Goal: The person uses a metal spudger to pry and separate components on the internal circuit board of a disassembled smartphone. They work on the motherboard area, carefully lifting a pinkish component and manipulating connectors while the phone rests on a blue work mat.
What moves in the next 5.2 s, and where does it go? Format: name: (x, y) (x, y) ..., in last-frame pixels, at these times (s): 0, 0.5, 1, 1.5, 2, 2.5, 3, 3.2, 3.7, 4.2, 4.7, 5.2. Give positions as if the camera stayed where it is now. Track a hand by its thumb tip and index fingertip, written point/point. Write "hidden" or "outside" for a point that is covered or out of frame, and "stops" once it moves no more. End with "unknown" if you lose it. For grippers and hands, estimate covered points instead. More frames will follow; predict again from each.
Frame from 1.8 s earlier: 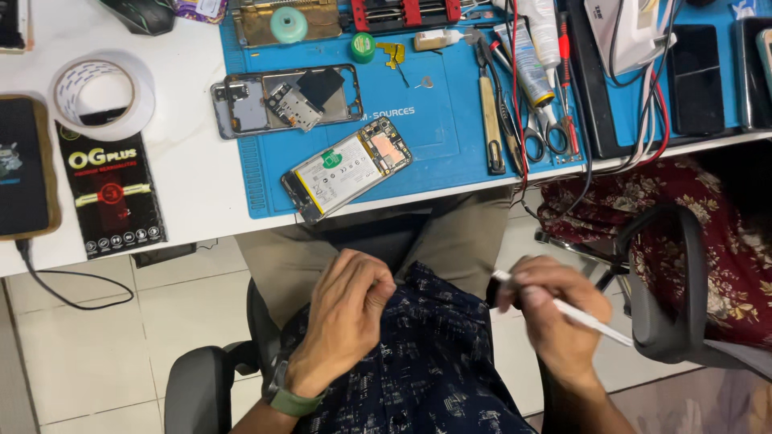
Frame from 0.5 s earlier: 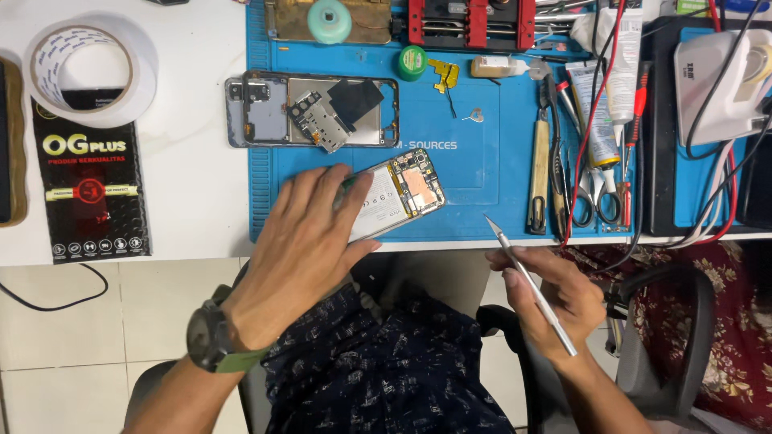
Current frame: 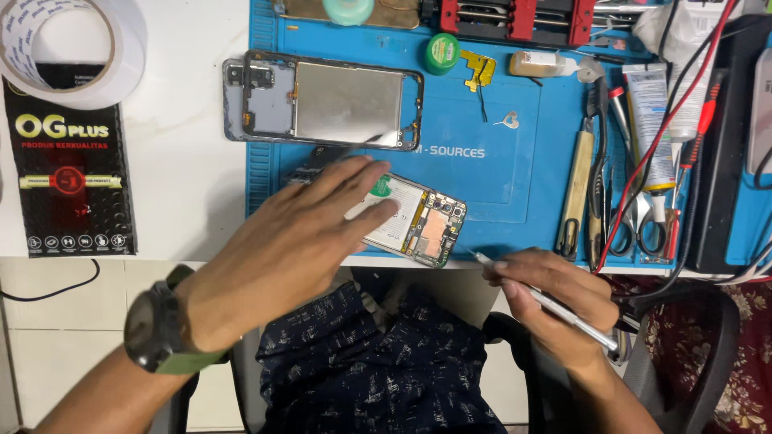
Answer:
silver metal spudger knife: (549, 303) (529, 279) (537, 276) (521, 268) (516, 263) stops
metal motherboard cover with black film: (309, 170) (286, 110) stops
left hand: (320, 259)/(392, 205) (344, 205)/(350, 193) (402, 283)/(399, 268) (402, 271)/(414, 253) (402, 277)/(415, 257) (400, 275)/(414, 253) (402, 272)/(412, 250) (402, 273)/(413, 251) (403, 272)/(412, 249) (407, 280)/(415, 254) stops
right hand: (503, 284)/(499, 267) (477, 262)/(478, 247) (487, 263)/(487, 246) (469, 260)/(468, 256) stops

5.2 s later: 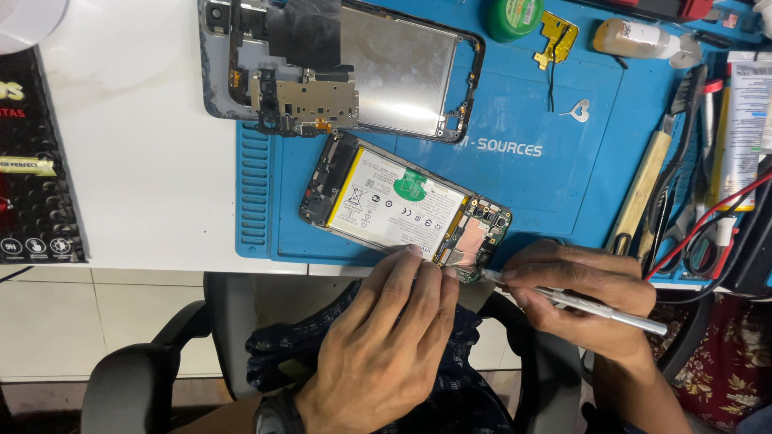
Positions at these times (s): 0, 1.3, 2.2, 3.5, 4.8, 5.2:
silver metal spudger knife: (574, 301) (574, 301) (576, 302) (576, 302) (530, 345) (531, 345)
left hand: (444, 315)/(451, 275) (443, 311)/(451, 275) (443, 313)/(450, 276) (437, 318)/(450, 275) (441, 279)/(423, 264) (441, 277)/(422, 261)
right hand: (514, 291)/(510, 278) (517, 289)/(513, 277) (518, 288)/(516, 280) (516, 285)/(514, 277) (511, 320)/(497, 303) (509, 316)/(494, 297)

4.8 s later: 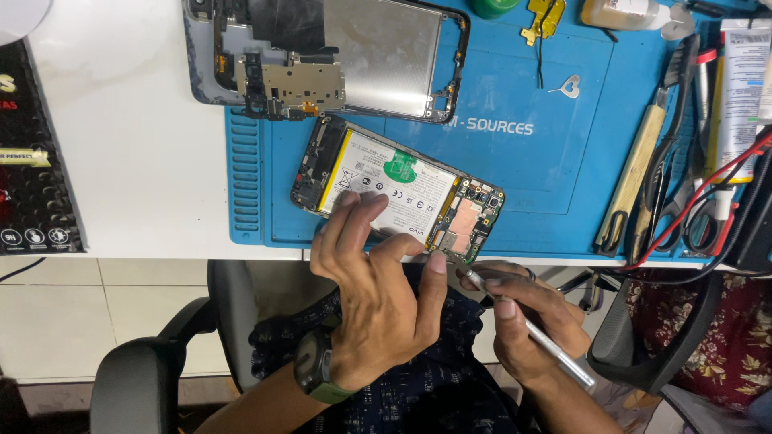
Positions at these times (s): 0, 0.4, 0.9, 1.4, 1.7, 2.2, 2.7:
silver metal spudger knife: (527, 324) (529, 325) (530, 321) (529, 321) (525, 322) (513, 315) (516, 316)

